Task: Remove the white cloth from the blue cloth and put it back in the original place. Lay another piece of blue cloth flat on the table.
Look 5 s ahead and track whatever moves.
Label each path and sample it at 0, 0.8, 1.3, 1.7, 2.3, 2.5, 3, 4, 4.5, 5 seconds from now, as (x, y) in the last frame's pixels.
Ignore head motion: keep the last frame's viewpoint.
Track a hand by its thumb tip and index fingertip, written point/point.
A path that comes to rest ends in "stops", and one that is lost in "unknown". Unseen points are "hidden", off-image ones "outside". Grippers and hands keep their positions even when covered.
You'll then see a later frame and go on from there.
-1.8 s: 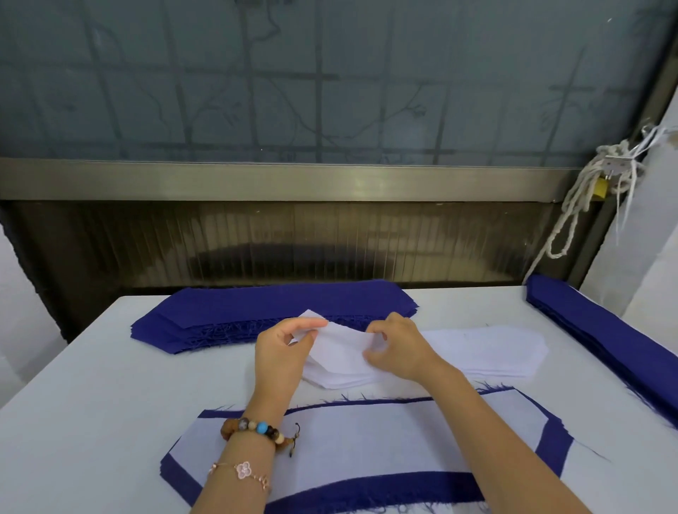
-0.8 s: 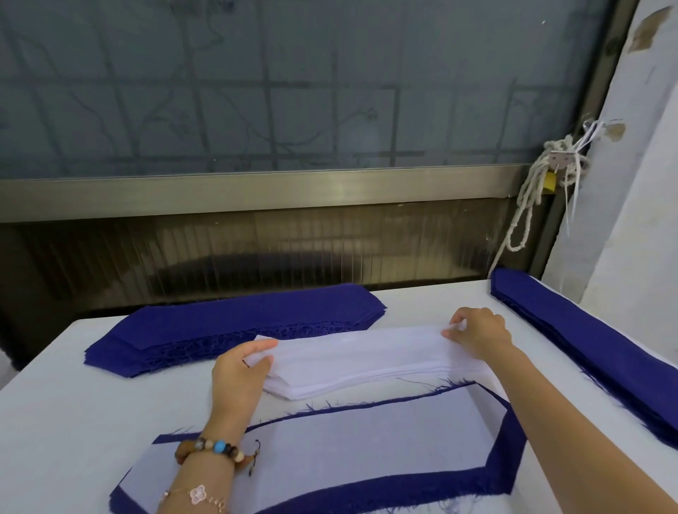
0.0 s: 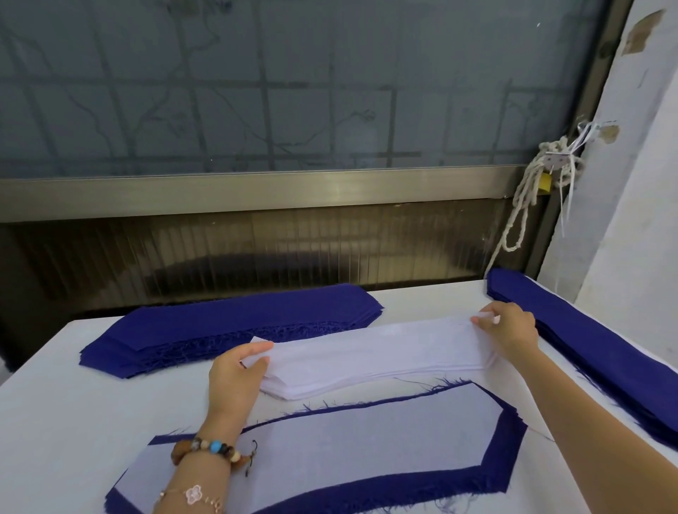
white cloth piece: (373, 348) (366, 334) (335, 354) (322, 404) (328, 425) (324, 427) (326, 429) (327, 428) (324, 437) (324, 437)
left hand: (261, 357)/(270, 342) (242, 338)/(249, 318) (169, 374)/(180, 350) (136, 438)/(153, 413) (144, 461)/(165, 438) (140, 465)/(163, 442) (144, 466)/(157, 446) (121, 481)/(142, 455) (164, 470)/(179, 479) (183, 377)/(199, 373)
right hand: (474, 316)/(484, 314) (478, 309)/(488, 312) (460, 321)/(473, 322) (460, 366)/(476, 380) (466, 392)/(482, 405) (462, 395)/(480, 405) (474, 393)/(481, 402) (486, 393)/(479, 394) (447, 408)/(445, 432) (342, 361)/(335, 365)

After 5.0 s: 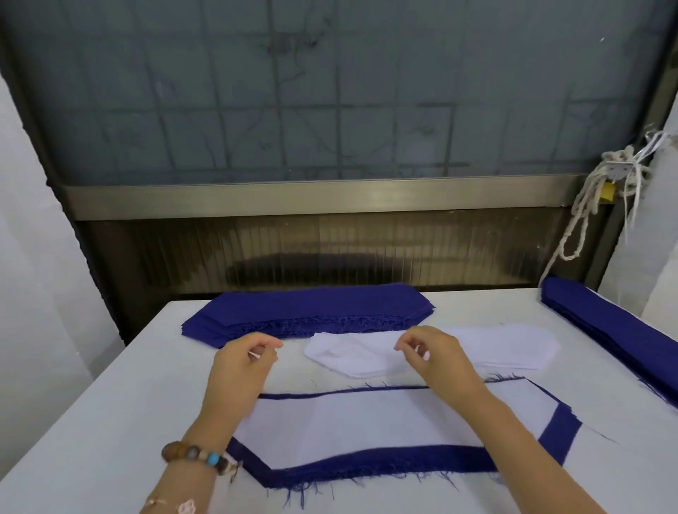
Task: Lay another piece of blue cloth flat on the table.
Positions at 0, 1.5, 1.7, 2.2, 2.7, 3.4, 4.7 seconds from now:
left hand: (270, 347)/(283, 344) (234, 308)/(216, 296) (228, 310)/(219, 299) (243, 306)/(239, 305) (227, 303)/(236, 298) (217, 307)/(226, 296) (236, 306)/(233, 288)
right hand: (401, 347)/(395, 349) (322, 303)/(322, 291) (323, 303)/(323, 292) (323, 303)/(323, 292) (321, 302)/(309, 271) (365, 292)/(370, 283) (434, 286)/(435, 290)

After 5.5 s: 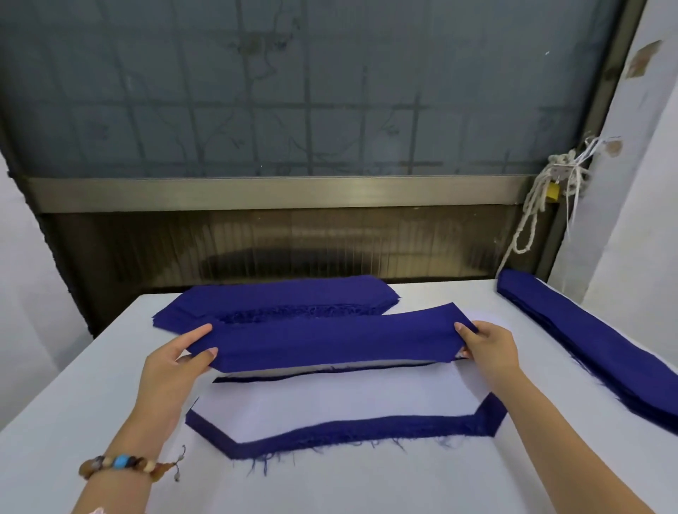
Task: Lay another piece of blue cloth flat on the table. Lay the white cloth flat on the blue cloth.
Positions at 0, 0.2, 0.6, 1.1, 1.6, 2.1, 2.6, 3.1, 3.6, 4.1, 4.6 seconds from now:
blue cloth piece: (334, 340) (336, 355) (341, 382) (342, 388) (342, 390) (342, 399) (344, 400) (344, 399) (342, 406) stops
left hand: (212, 346)/(207, 321) (211, 362)/(207, 336) (218, 379)/(218, 361) (214, 394)/(221, 376) (204, 392)/(211, 371) (219, 398)/(224, 385) (208, 398)/(217, 387) (203, 399)/(212, 391) (220, 386)/(232, 369) (243, 406)/(257, 397) (231, 395)/(259, 392)
right hand: (457, 322)/(459, 340) (469, 333)/(467, 348) (481, 350)/(478, 358) (475, 350)/(478, 361) (486, 361)/(488, 365) (484, 365)/(490, 370) (483, 361)/(491, 370) (489, 363)/(493, 370) (470, 357)/(463, 356) (443, 378)/(439, 379) (427, 363)/(439, 369)

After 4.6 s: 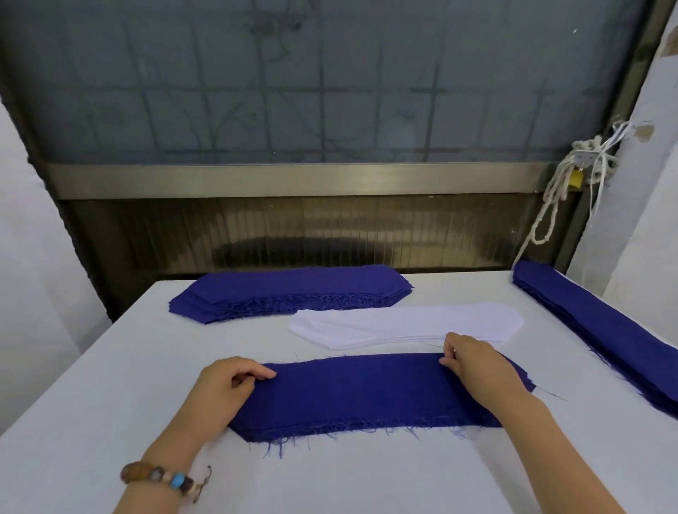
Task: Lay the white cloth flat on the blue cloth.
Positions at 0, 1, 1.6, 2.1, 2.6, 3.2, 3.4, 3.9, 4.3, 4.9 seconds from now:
left hand: (246, 379)/(273, 376) (233, 284)/(237, 279) (227, 280)/(206, 270) (213, 282)/(205, 277) (216, 282)/(205, 270) (224, 280)/(222, 275) (216, 276)/(216, 272) (211, 273)/(209, 272) (205, 272)/(203, 270) (203, 271)/(205, 272)
right hand: (441, 352)/(452, 358) (287, 288)/(280, 281) (273, 281)/(276, 269) (274, 281)/(276, 271) (275, 282)/(277, 271) (275, 282)/(279, 263) (276, 282)/(275, 244) (280, 286)/(288, 271) (322, 277)/(331, 266) (376, 278)/(393, 280)

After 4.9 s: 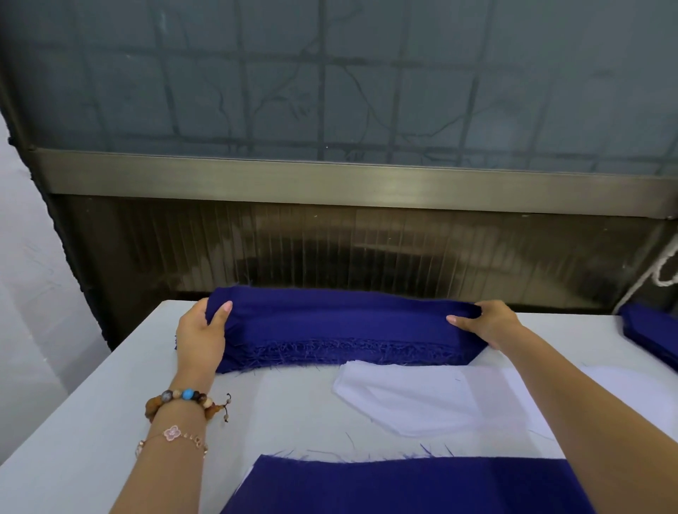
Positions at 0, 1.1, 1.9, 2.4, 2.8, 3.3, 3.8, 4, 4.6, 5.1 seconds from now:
blue cloth piece: (344, 315) (358, 313) (431, 387) (467, 481) (475, 505) outside outside stops
left hand: (224, 298)/(226, 297) (238, 311)/(233, 288) (260, 373)/(253, 340) (270, 470)/(261, 426) (279, 497)/(273, 452) (283, 509)/(278, 464) (267, 503)/(270, 470) (267, 505)/(263, 462) (243, 504)/(247, 465) (227, 513)/(240, 470)
right hand: (444, 317)/(465, 320) (484, 299)/(485, 307) (595, 373)/(603, 381) (677, 452)/outside outside outside outside (677, 479)/outside outside outside

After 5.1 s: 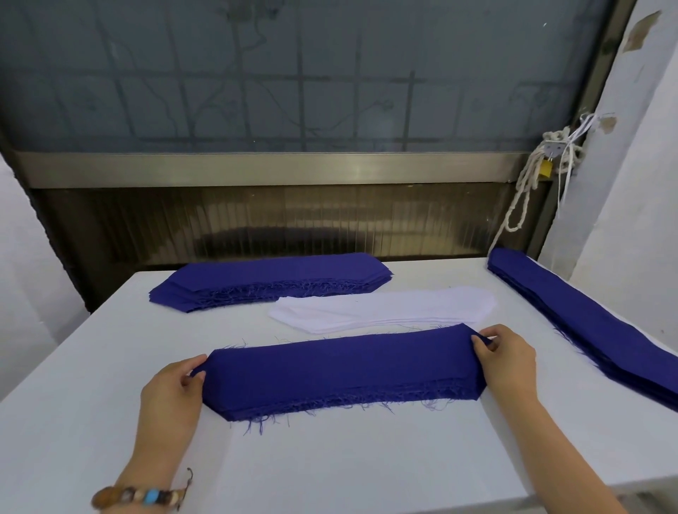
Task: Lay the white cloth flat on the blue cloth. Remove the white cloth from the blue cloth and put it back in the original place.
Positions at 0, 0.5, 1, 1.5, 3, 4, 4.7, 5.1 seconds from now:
left hand: (191, 377)/(200, 357) (282, 341)/(291, 347) (300, 344)/(291, 362) (299, 297)/(298, 303) (298, 293)/(304, 287) (289, 294)/(299, 291) (288, 297)/(292, 285) (288, 296)/(283, 279)
right hand: (479, 336)/(479, 339) (410, 337)/(406, 340) (443, 339)/(442, 343) (420, 306)/(420, 307) (383, 302)/(386, 296) (401, 294)/(404, 287) (471, 291)/(476, 289) (479, 290)/(491, 291)

